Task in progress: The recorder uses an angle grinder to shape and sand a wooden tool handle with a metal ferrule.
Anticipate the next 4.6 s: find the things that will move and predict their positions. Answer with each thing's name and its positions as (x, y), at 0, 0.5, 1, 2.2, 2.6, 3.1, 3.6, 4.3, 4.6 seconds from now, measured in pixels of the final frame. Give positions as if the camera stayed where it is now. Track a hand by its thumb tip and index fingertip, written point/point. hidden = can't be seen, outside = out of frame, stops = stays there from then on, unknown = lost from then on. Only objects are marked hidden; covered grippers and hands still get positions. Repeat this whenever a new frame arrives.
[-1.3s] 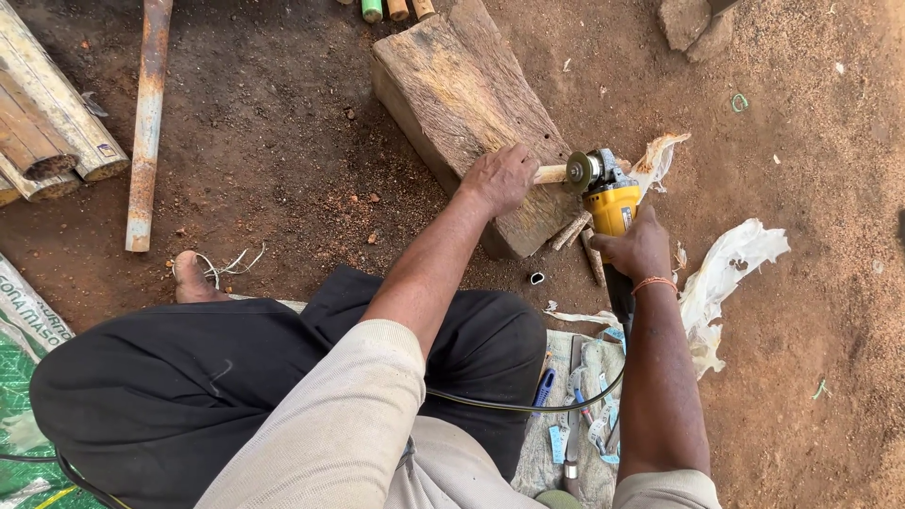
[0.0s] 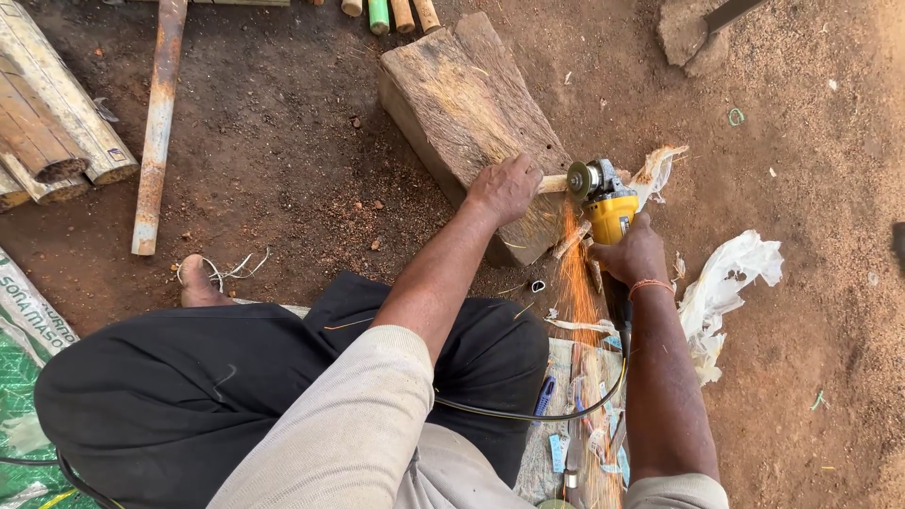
yellow and black angle grinder: (612, 218) (613, 218) (621, 222) (614, 224) (614, 225) (616, 227) (617, 227) (623, 232) (619, 221)
left hand: (532, 186)/(523, 188) (537, 174)/(525, 175) (538, 193)/(527, 180) (539, 208)/(539, 189) stops
right hand: (591, 252)/(638, 224) (590, 253)/(640, 225) (598, 255)/(642, 231) (592, 256)/(639, 233) (595, 260)/(638, 234) (599, 260)/(640, 233) (598, 260)/(641, 236) (603, 265)/(645, 242) (599, 256)/(642, 228)

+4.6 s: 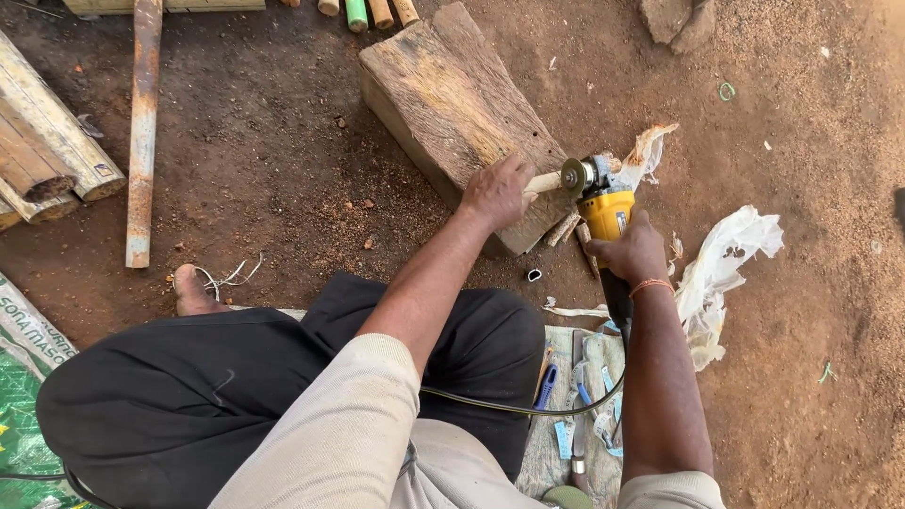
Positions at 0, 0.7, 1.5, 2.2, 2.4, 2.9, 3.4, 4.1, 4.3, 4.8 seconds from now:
yellow and black angle grinder: (608, 213) (605, 215) (603, 217) (601, 210) (621, 207) (602, 210) (602, 210) (603, 215) (635, 240) (717, 330)
right hand: (589, 249)/(632, 219) (586, 248)/(631, 220) (586, 251)/(628, 222) (588, 243)/(627, 223) (601, 243)/(647, 220) (585, 246)/(629, 213) (581, 244)/(627, 219) (586, 248)/(630, 224) (608, 259)/(630, 241) (686, 337)/(706, 313)

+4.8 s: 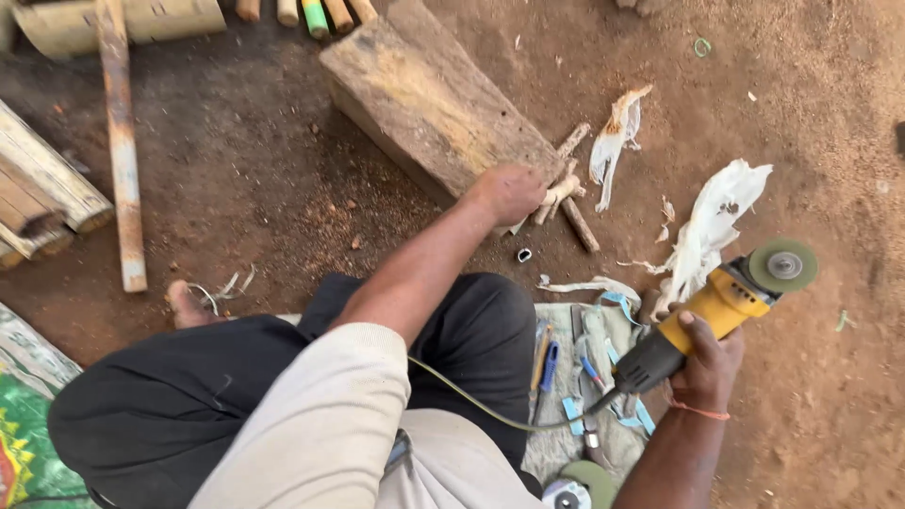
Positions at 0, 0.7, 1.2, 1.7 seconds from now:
yellow and black angle grinder: (718, 304) (667, 257) (661, 292) (623, 309)
left hand: (522, 195)/(522, 188) (565, 270)/(569, 237) (593, 424)/(612, 380) (558, 462)/(581, 404)
right hand: (687, 314)/(706, 289) (658, 268)/(640, 247) (662, 310)/(629, 277) (622, 331)/(585, 297)

